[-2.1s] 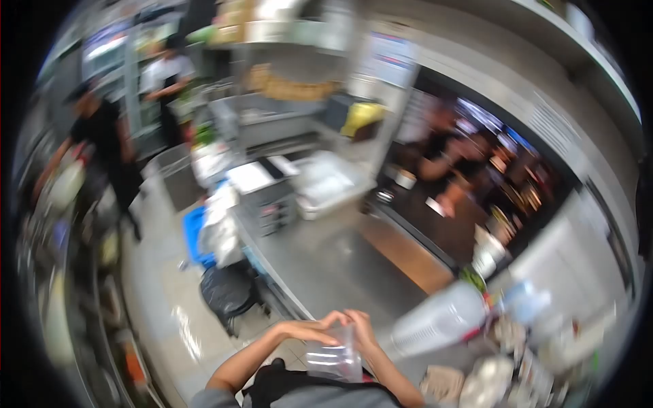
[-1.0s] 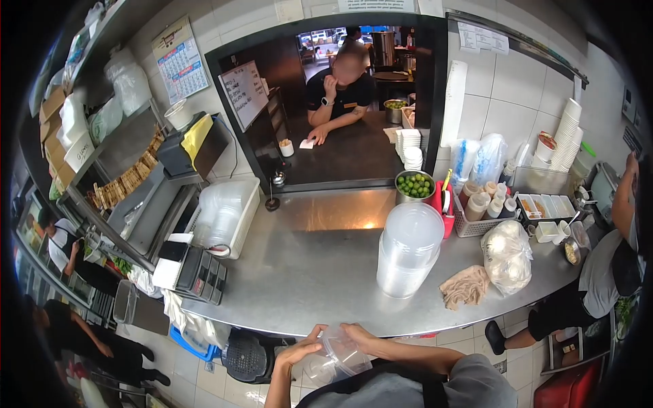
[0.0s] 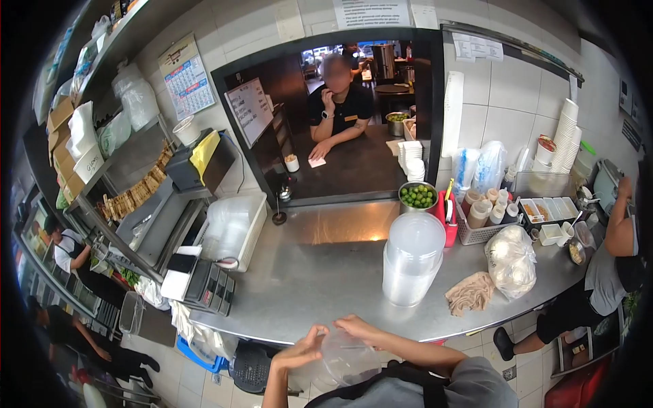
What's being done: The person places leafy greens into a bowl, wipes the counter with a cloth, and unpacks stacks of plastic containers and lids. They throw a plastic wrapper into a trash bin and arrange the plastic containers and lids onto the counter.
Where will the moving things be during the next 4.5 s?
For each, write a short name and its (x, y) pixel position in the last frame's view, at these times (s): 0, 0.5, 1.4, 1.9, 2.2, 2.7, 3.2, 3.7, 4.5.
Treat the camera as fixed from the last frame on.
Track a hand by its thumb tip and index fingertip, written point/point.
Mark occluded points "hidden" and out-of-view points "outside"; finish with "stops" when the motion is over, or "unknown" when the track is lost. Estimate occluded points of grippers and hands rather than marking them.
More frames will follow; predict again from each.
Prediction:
clear round plastic lid: (353, 354) (359, 356) (359, 357) (359, 356) (362, 356) (365, 350) stops
left hand: (325, 359)/(327, 334) (333, 352)/(341, 331) (337, 345)/(341, 331) (330, 343)/(339, 329) (336, 351)/(346, 333) (347, 344)/(349, 331) (350, 340)/(351, 333) (348, 344)/(347, 335) (343, 345)/(344, 334)
right hand: (335, 321)/(337, 331) (352, 327)/(352, 336) (360, 332)/(359, 340) (335, 316)/(341, 329) (351, 326)/(350, 336) (354, 328)/(347, 336) (361, 329)/(353, 335) (359, 336)/(351, 343) (356, 319)/(359, 331)

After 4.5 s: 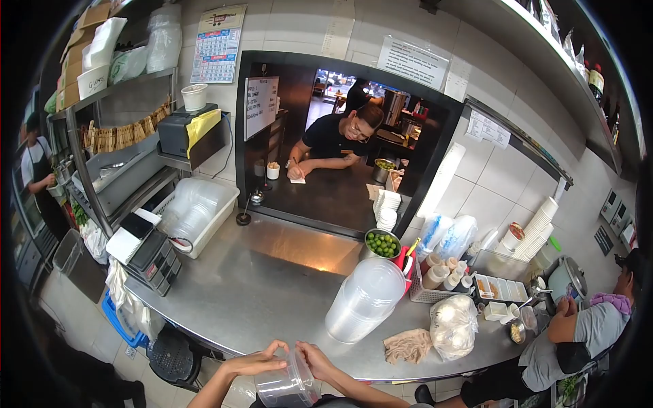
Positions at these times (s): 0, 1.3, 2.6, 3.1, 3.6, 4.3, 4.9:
left hand: (287, 364)/(286, 353) (294, 364)/(294, 355) (292, 375)/(287, 351) (293, 377)/(287, 350) (296, 380)/(290, 349) (266, 389)/(268, 356) (277, 393)/(266, 353)

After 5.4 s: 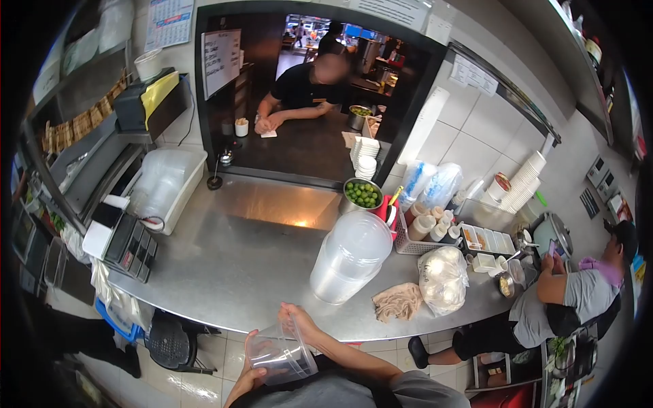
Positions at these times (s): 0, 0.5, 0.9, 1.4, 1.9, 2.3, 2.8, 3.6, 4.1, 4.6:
clear plastic tub: (279, 353) (279, 352) (282, 350) (282, 350) (282, 349) (277, 351) (275, 348) (270, 352) (308, 335) (372, 329)
clear round plastic lid: (301, 347) (301, 347) (305, 344) (303, 345) (307, 342) (309, 340) (303, 340) (316, 333) (374, 328) (426, 311)
right hand: (282, 304)/(289, 319) (288, 310)/(288, 320) (287, 312)/(292, 325) (289, 316)/(287, 327) (285, 323)/(283, 332) (285, 321)/(282, 328) (279, 336)/(280, 338) (290, 317)/(292, 332) (371, 296)/(360, 317) (399, 292)/(389, 299)

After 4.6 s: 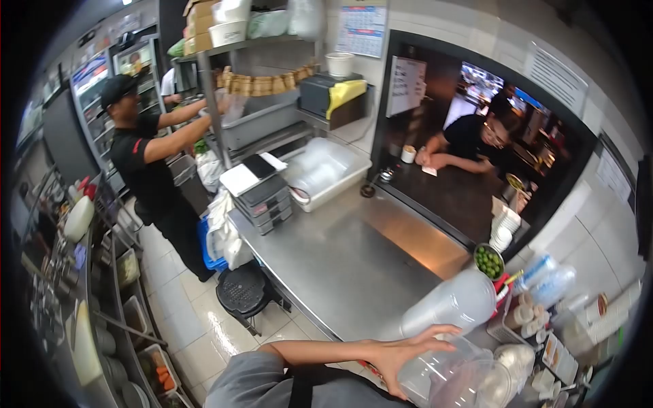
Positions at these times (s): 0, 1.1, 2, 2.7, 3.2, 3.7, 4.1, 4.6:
clear plastic tub: (434, 372) (417, 289) (469, 298) stops
clear round plastic lid: (480, 386) outside outside outside outside outside outside outside
left hand: (400, 398)/(453, 349) (419, 339)/(423, 242) (479, 326)/(507, 296) (490, 326)/(513, 280) (481, 149)/(456, 118) (340, 128)/(314, 88) (317, 304)/(333, 272) (330, 310)/(349, 274)
right hand: (472, 357)/(461, 358) (520, 378)/(500, 383) (509, 393)/(491, 399) (510, 380)/(492, 386) (509, 377)/(490, 384) (508, 365)/(488, 374) (506, 378)/(486, 384) (506, 376)/(487, 383)

